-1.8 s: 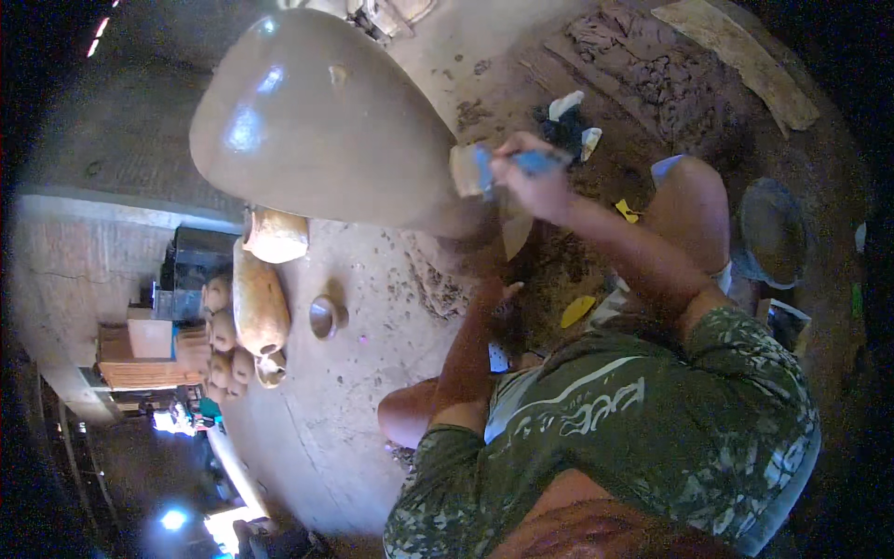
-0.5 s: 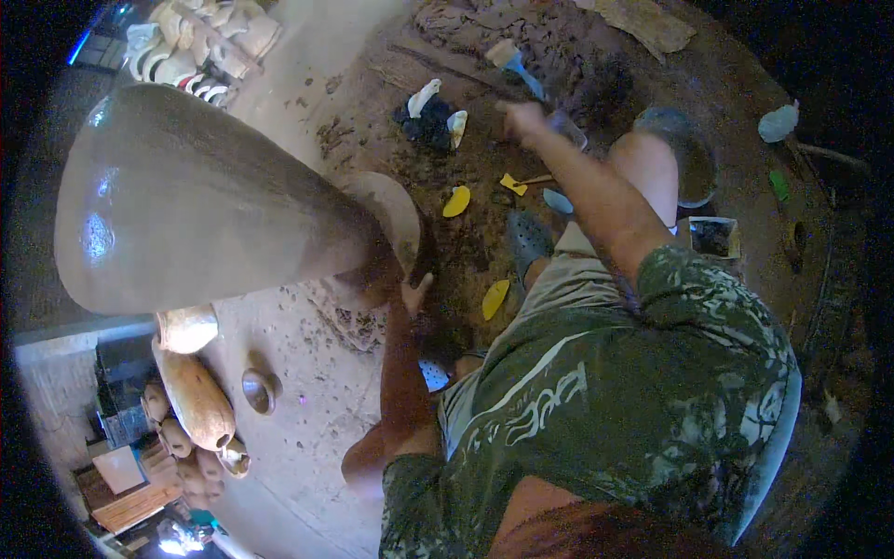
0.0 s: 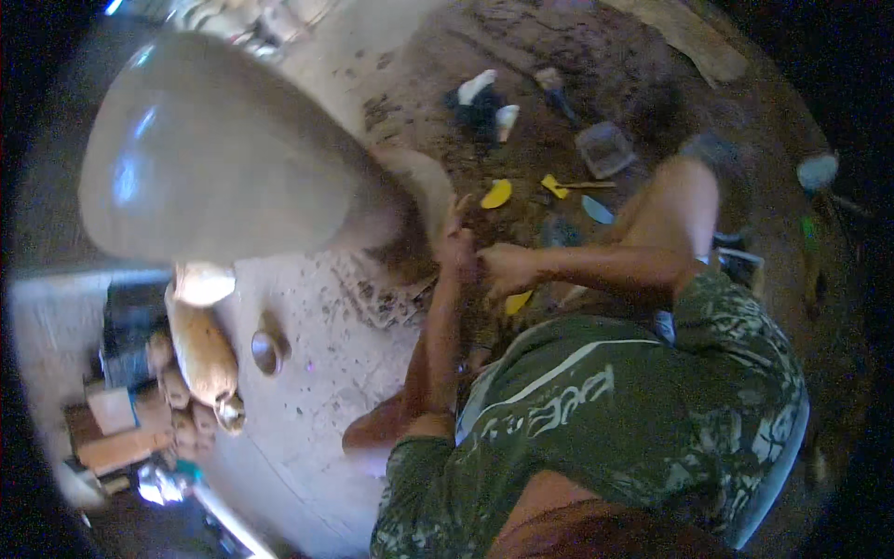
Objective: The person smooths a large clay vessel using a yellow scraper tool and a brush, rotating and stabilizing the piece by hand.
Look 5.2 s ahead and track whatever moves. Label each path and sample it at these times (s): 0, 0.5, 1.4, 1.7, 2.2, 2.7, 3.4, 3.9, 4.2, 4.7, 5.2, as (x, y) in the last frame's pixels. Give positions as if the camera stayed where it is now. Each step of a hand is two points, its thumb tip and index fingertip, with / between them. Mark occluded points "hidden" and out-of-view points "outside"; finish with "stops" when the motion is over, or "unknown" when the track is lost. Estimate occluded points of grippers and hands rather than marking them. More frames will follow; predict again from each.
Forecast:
long yellow scraper: (518, 300) (518, 300) (518, 300) (518, 300) (518, 300) (540, 227) (570, 91) (576, 116) (579, 127) (583, 144) (583, 150)
left hand: (467, 216)/(469, 196) (450, 211)/(463, 196) (412, 194)/(429, 166) (417, 218)/(455, 197) (443, 292)/(415, 269) (448, 285)/(424, 268) (355, 304)/(343, 288) (330, 403)/(333, 403) (332, 416)/(326, 414) (333, 411)/(328, 417) (334, 404)/(328, 413)
right hand: (488, 301)/(471, 274) (465, 216)/(456, 224) (464, 194)/(454, 199) (432, 263)/(412, 218) (518, 203)/(516, 194) (519, 309)/(515, 303) (574, 98)/(560, 77) (602, 153)/(603, 149) (590, 155)/(586, 153) (594, 154)/(589, 154) (594, 164)/(591, 161)

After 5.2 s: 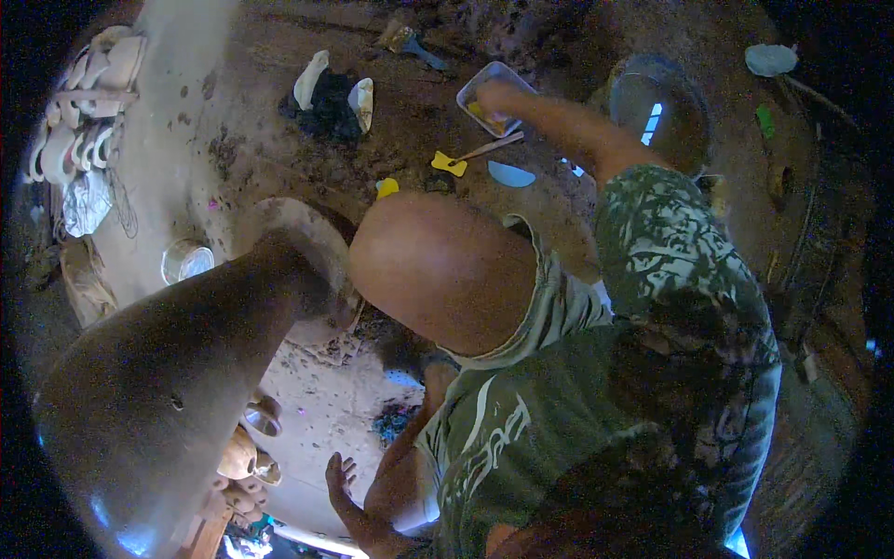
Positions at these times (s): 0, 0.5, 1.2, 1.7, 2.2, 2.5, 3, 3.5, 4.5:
large clay vessel: (165, 384) (165, 384) (165, 384) (165, 384) (126, 395) (124, 402) (129, 413) stops
long yellow scraper: (478, 109) hidden hidden (159, 206) hidden outside outside outside hidden
left hand: (336, 451)/(335, 452) (349, 476)/(347, 472) (308, 454)/(304, 446) (93, 508)/(82, 486) unknown
right hand: (497, 110)/(492, 105) (501, 106)/(490, 99) (501, 111)/(492, 105) (170, 99)/(182, 105) unknown

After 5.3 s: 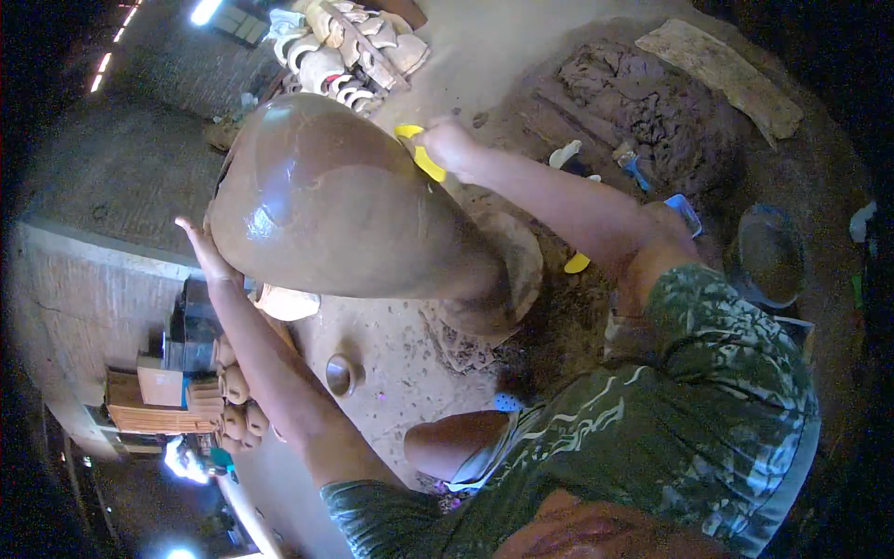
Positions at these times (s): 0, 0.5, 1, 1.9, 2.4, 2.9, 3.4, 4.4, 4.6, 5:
large clay vessel: (337, 217) (338, 215) (327, 220) (331, 215) (331, 215) (330, 215) (338, 215) (346, 207) (331, 230) (326, 232)
long yellow scraper: (422, 152) (300, 78) (342, 178) (275, 85) (319, 152) (375, 231) (423, 190) (456, 185) (398, 155) (376, 142)
right hand: (407, 130)/(407, 131) (305, 81)/(301, 78) (364, 165)/(349, 161) (289, 85)/(280, 85) (308, 113)/(295, 108) (393, 227)/(386, 221) (411, 176)/(411, 177) (431, 168)/(435, 167) (397, 156)/(399, 156) (371, 153)/(379, 150)

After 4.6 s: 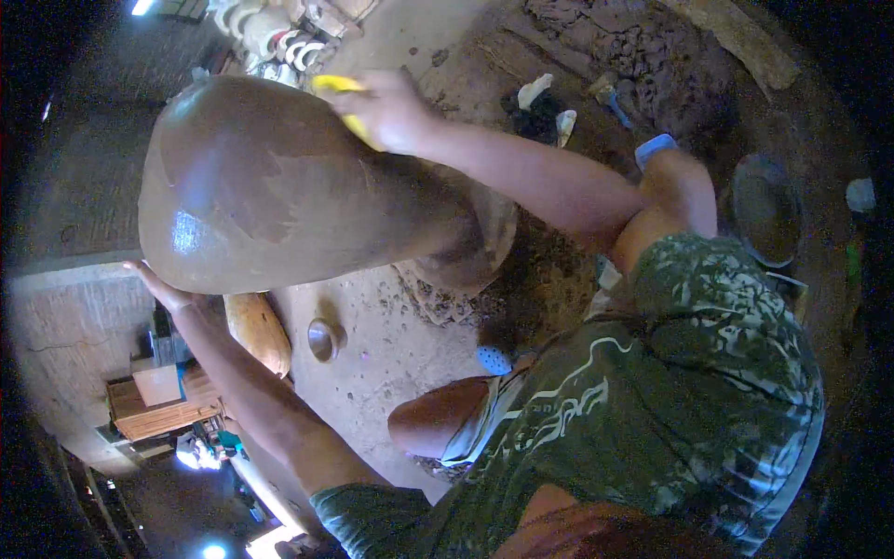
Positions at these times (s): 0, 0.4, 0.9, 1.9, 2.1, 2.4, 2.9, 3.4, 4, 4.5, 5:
large clay vessel: (286, 193) (281, 195) (282, 185) (293, 174) (290, 195) (291, 186) (292, 177) (289, 183) stops
long yellow scraper: (344, 105) (314, 96) (340, 156) (406, 137) (334, 124) (429, 161) (438, 159) (426, 150) (435, 167) (298, 42) (276, 54)
left hand: (123, 264)/(155, 220) (125, 273)/(153, 229) (125, 271)/(159, 223) (132, 260)/(159, 209) (135, 280)/(156, 229) (132, 274)/(154, 219) (140, 265)/(160, 220) (143, 269)/(162, 225) (147, 266)/(165, 219) (160, 296)/(172, 245) (225, 267)/(236, 232)
right hand: (343, 106)/(345, 105) (309, 109)/(319, 103) (359, 155)/(348, 152) (390, 121)/(395, 124) (332, 114)/(337, 109) (406, 139)/(410, 134) (417, 136)/(414, 134) (408, 132)/(408, 133) (420, 140)/(421, 140) (273, 26)/(265, 22) (287, 53)/(278, 43)

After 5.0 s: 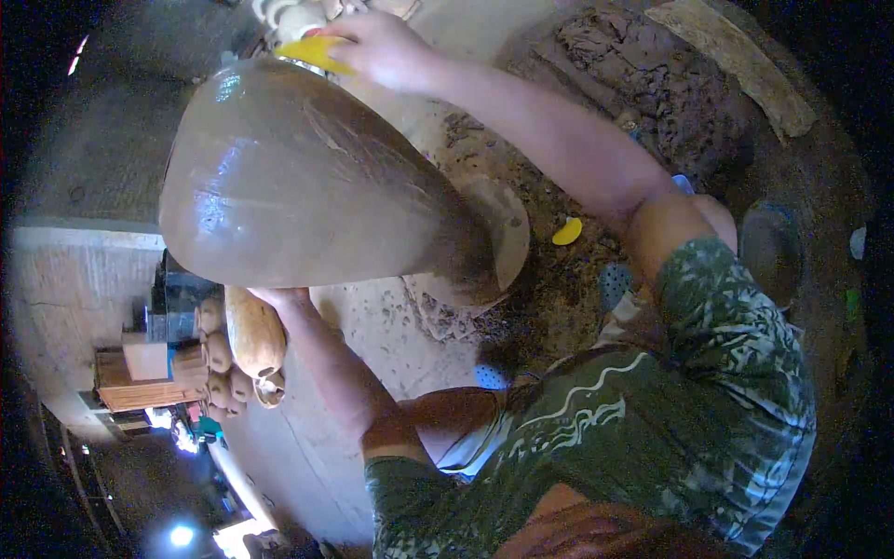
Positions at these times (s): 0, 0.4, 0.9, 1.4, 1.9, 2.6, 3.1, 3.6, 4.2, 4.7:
long yellow scraper: (316, 53) (385, 192) (337, 99) (333, 85) (465, 179) (442, 175) (455, 168) (460, 174) (460, 184) (289, 39)
left hand: (235, 260)/(250, 227) (239, 264)/(250, 231) (259, 256)/(266, 229) (253, 253)/(265, 223) (244, 265)/(264, 228) (262, 252)/(271, 222) (259, 243)/(272, 212) (257, 240)/(270, 211) (257, 237)/(270, 210) (258, 247)/(270, 219)
right hand: (328, 54)/(319, 43) (410, 187)/(391, 185) (365, 107)/(356, 98) (356, 87)/(347, 85) (465, 182)/(464, 181) (436, 163)/(433, 166) (448, 159)/(445, 158) (456, 163)/(454, 163) (454, 175)/(449, 174) (306, 44)/(295, 43)

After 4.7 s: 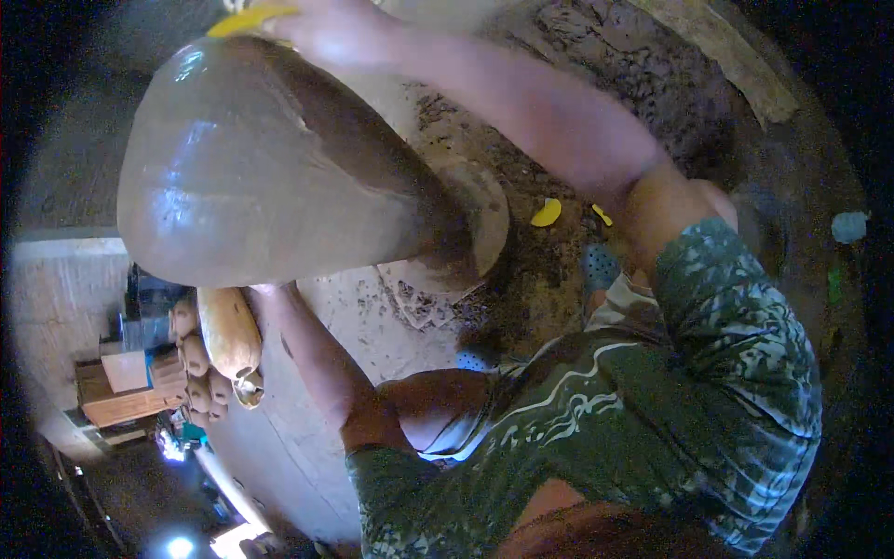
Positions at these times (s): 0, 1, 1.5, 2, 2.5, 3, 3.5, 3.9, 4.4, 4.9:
long yellow scraper: (254, 20) (337, 183) (423, 59) (301, 108) (264, 35) (226, 30) (274, 137) (290, 167) (210, 97) (184, 70)
left hand: (225, 249)/(236, 218) (225, 261)/(239, 222) (224, 261)/(236, 226) (219, 267)/(232, 229) (223, 256)/(234, 221) (226, 260)/(239, 226) (223, 261)/(239, 221) (223, 267)/(237, 220) stops
right hand: (272, 24)/(261, 23) (363, 173)/(341, 168) (416, 53)/(427, 42) (334, 117)/(315, 101) (287, 35)/(276, 26) (244, 33)/(237, 27) (311, 122)/(281, 121) (322, 154)/(296, 158) (244, 89)/(223, 78) (201, 70)/(186, 57)

